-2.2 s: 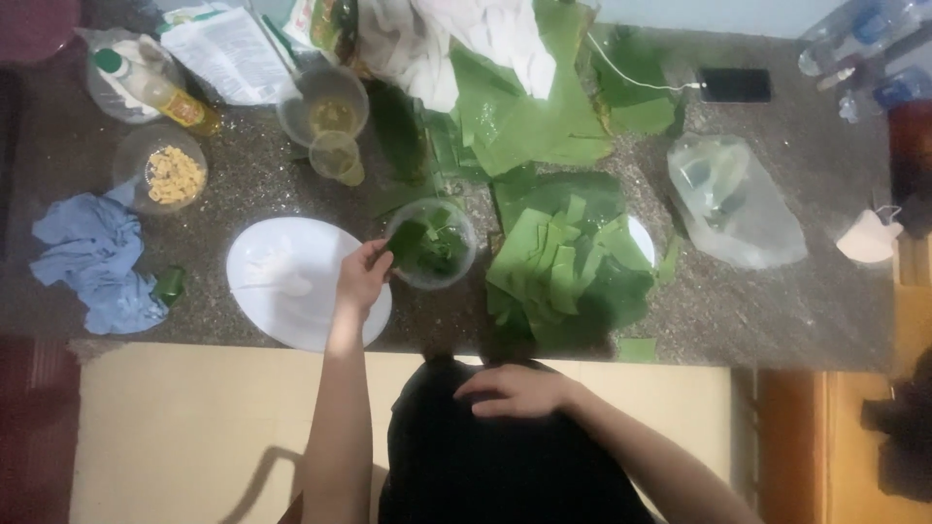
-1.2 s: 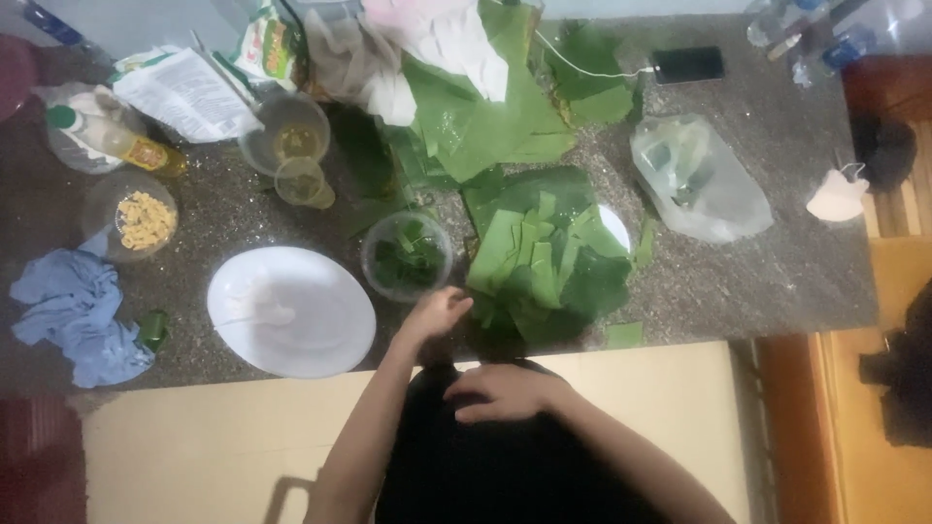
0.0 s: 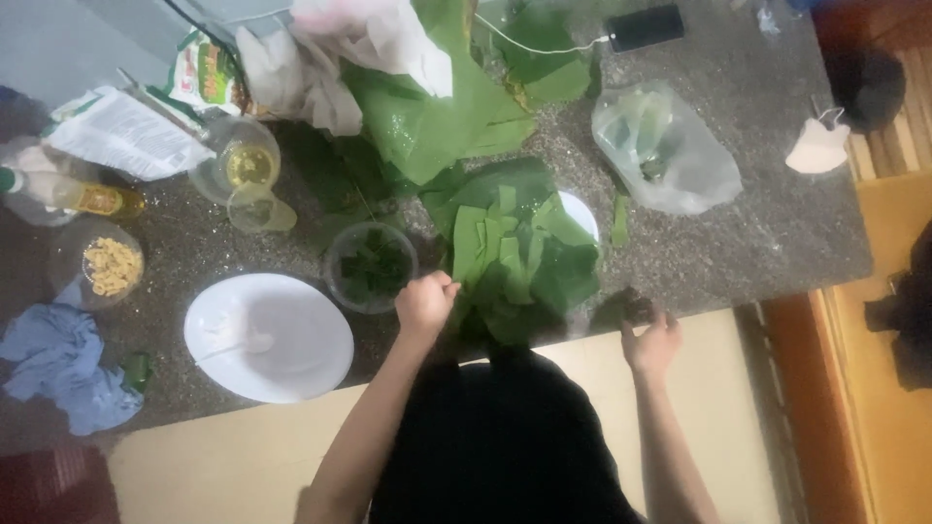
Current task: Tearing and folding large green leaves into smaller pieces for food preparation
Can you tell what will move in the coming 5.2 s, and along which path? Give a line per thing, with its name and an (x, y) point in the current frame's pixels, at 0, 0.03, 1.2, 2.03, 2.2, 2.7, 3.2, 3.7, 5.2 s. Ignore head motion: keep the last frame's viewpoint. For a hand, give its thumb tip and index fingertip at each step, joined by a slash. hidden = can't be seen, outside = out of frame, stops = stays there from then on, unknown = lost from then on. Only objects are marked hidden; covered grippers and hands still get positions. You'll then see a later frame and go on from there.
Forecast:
large banana leaf sheet: (470, 250) (472, 250) (535, 231) (565, 271) (566, 276) (656, 290) (508, 402) (498, 448) (515, 283)
small square leaf piece: (615, 310) (615, 310) (614, 256) hidden hidden hidden hidden hidden hidden
left hand: (458, 290)/(451, 292) (459, 291)/(450, 292) (497, 271)/(496, 273) (455, 315)/(466, 305) (447, 328)/(446, 313) (498, 351)/(515, 335) (457, 409)/(467, 384) (482, 393)/(499, 360) (493, 262)/(481, 276)
right hand: (623, 321)/(651, 305) (620, 321)/(648, 306) (628, 259)/(635, 256) (620, 301)/(591, 314) (633, 328)/(624, 312) (738, 296)/(751, 281) (639, 275)/(828, 166) (536, 381)/(535, 351) (588, 249)/(658, 167)

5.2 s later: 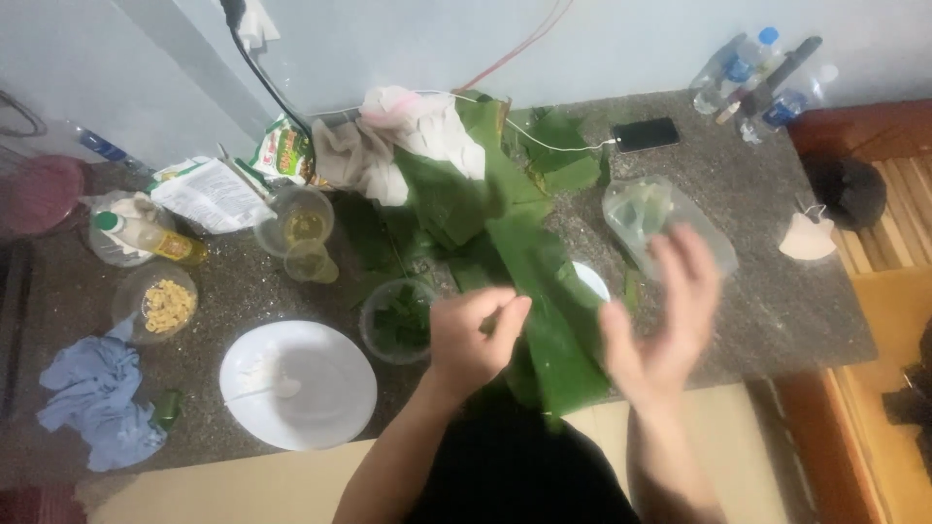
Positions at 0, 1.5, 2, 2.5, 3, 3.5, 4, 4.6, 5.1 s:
large banana leaf sheet: (550, 313) (567, 306) (601, 339) (561, 341) (624, 327) (647, 300) (600, 317) (574, 340) (571, 361)
thin leaf strip: hidden (365, 247) (408, 302) hidden hidden hidden hidden hidden hidden
left hand: (527, 304)/(516, 316) (392, 278)/(417, 264) (409, 309)/(393, 299) (463, 301)/(471, 257) (533, 294)/(542, 275) (504, 319)/(557, 354) (544, 301)/(536, 299) (572, 325)/(560, 313) (565, 334)/(580, 324)
right hand: (608, 286)/(658, 228) (679, 298)/(679, 298) (736, 311)/(736, 302) (666, 309)/(670, 304) (754, 304)/(761, 290) (736, 274)/(747, 257) (740, 324)/(700, 303) (590, 325)/(591, 297) (586, 348)/(585, 335)

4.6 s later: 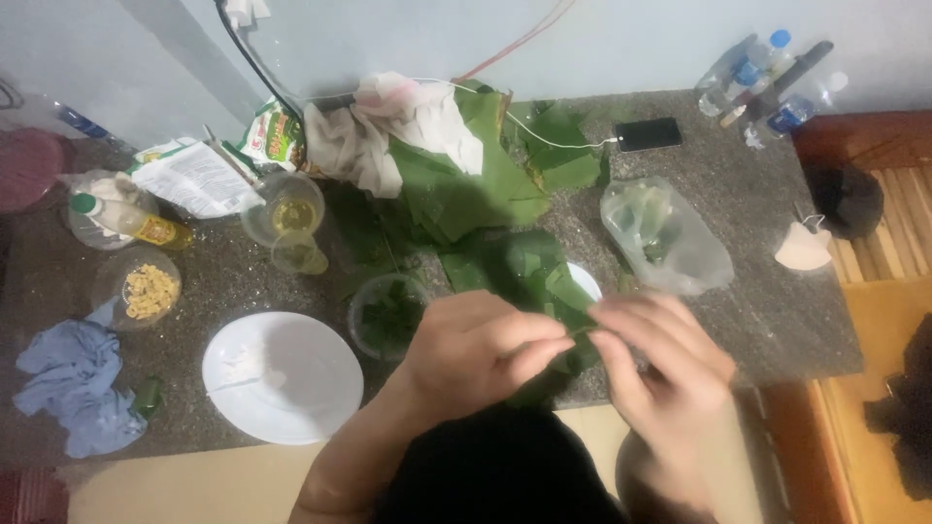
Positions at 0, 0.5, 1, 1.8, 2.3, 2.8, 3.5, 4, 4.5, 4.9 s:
large banana leaf sheet: (568, 357) (564, 379) (555, 374) (547, 367) (548, 362) (546, 357) (558, 359) (574, 331) (595, 327) (546, 349)
left hand: (566, 341)/(555, 328) (559, 350)/(576, 342) (556, 342)/(551, 350) (548, 324)/(547, 339) (545, 327)/(565, 327) (536, 321)/(556, 318) (553, 346)/(567, 341) (520, 308)/(548, 307) (502, 295)/(504, 292) (501, 304)/(510, 301)
right hand: (586, 341)/(588, 312) (581, 365)/(580, 351) (565, 362)/(573, 341) (562, 357)/(563, 336) (566, 351)/(568, 333) (568, 341)/(570, 326) (577, 322)/(567, 313) (637, 310)/(632, 303) (729, 303)/(752, 286) (616, 265)/(641, 203)

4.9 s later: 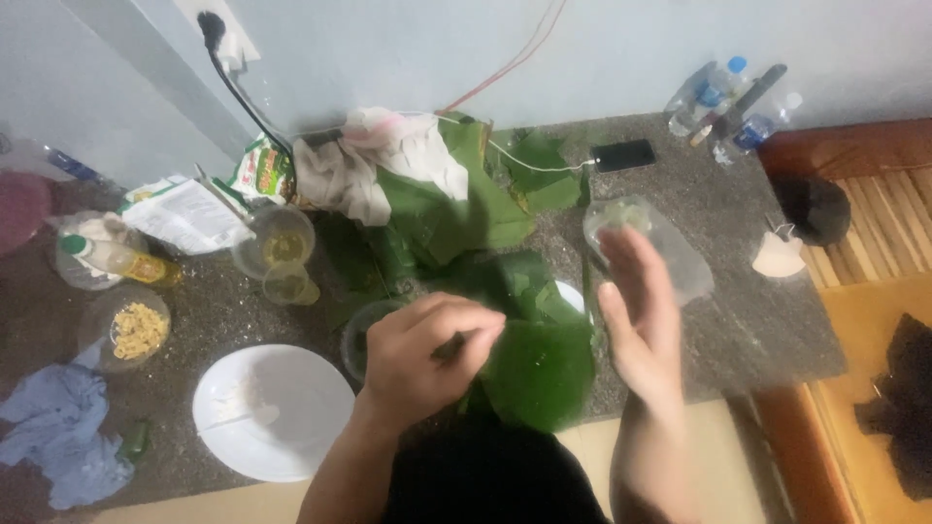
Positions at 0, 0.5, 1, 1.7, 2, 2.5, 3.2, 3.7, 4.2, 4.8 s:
large banana leaf sheet: (542, 367) (500, 340) (511, 312) (518, 343) (529, 339) (536, 337) (532, 343) (537, 351) stops
left hand: (497, 326)/(505, 323) (499, 328)/(510, 323) (512, 351)/(528, 354) (493, 294)/(484, 269) (515, 327)/(496, 262) (520, 323)/(505, 278) (512, 314)/(507, 313) (511, 322)/(506, 324) (520, 325)/(511, 297) (525, 327)/(523, 317)
right hand: (602, 284)/(621, 225) (547, 380)/(534, 267) (506, 385)/(490, 321) (510, 344)/(503, 318) (527, 333)/(521, 310) (519, 332)/(526, 305) (513, 337)/(522, 315) (587, 331)/(570, 299) (577, 327)/(573, 315) (579, 315)/(576, 308)

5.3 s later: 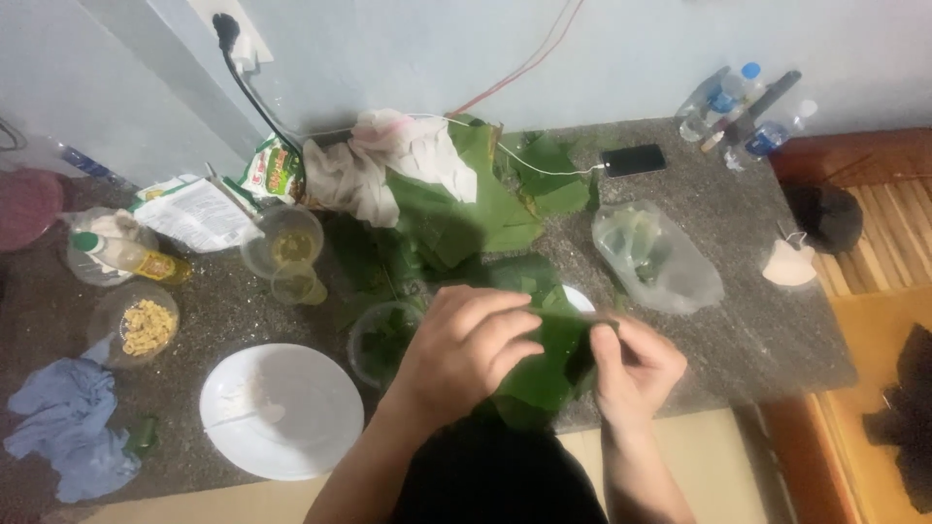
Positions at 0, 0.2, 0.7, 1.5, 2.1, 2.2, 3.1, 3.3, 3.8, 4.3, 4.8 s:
large banana leaf sheet: (548, 358) (546, 358) (544, 358) (538, 363) (536, 368) (534, 372) (523, 360) (522, 357) (523, 376) (513, 365) (489, 354)
left hand: (541, 342)/(538, 319) (538, 340)/(534, 311) (534, 336)/(530, 335) (527, 328)/(522, 303) (526, 328)/(525, 332) (524, 329)/(525, 335) (492, 309)/(502, 315) (486, 303)/(500, 306) (537, 339)/(543, 323) (498, 330)/(505, 332) (451, 309)/(464, 314)
right hand: (595, 319)/(591, 318) (592, 324)/(590, 322) (583, 333)/(586, 319) (582, 335)/(582, 324) (579, 337)/(579, 329) (579, 337)/(576, 330) (556, 341)/(554, 332) (560, 343)/(556, 338) (530, 341)/(526, 343) stops

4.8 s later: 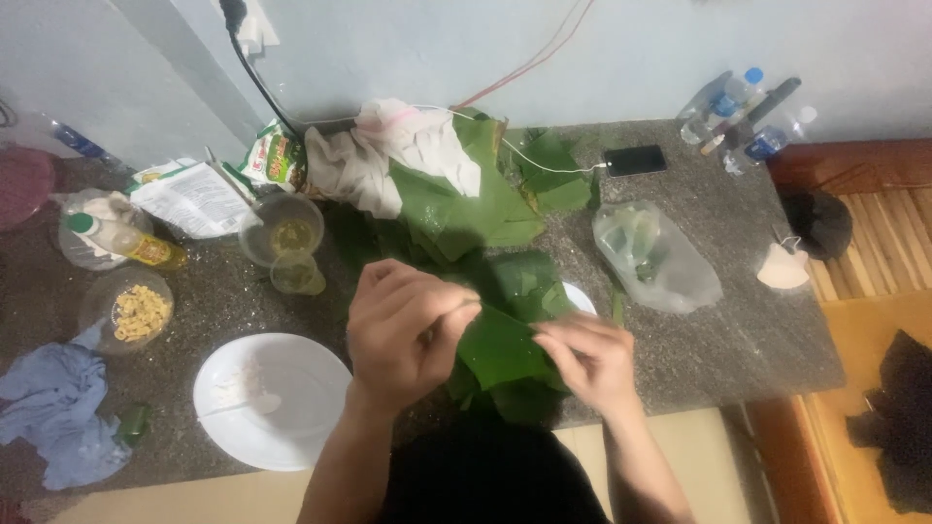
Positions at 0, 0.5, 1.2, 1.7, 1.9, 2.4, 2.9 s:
large banana leaf sheet: (499, 346) (496, 352) (500, 319) (517, 315) (520, 305) (534, 301) (566, 358)
left hand: (468, 300)/(480, 305) (457, 285)/(459, 299) (415, 271)/(425, 282) (392, 267)/(405, 261) (407, 268)/(417, 257) (440, 294)/(441, 280) (546, 367)/(520, 283)
right hand: (538, 332)/(530, 332) (550, 334)/(543, 332) (584, 328)/(566, 321) (600, 333)/(625, 294) (582, 339)/(616, 328) (549, 328)/(584, 298) (560, 374)/(539, 350)

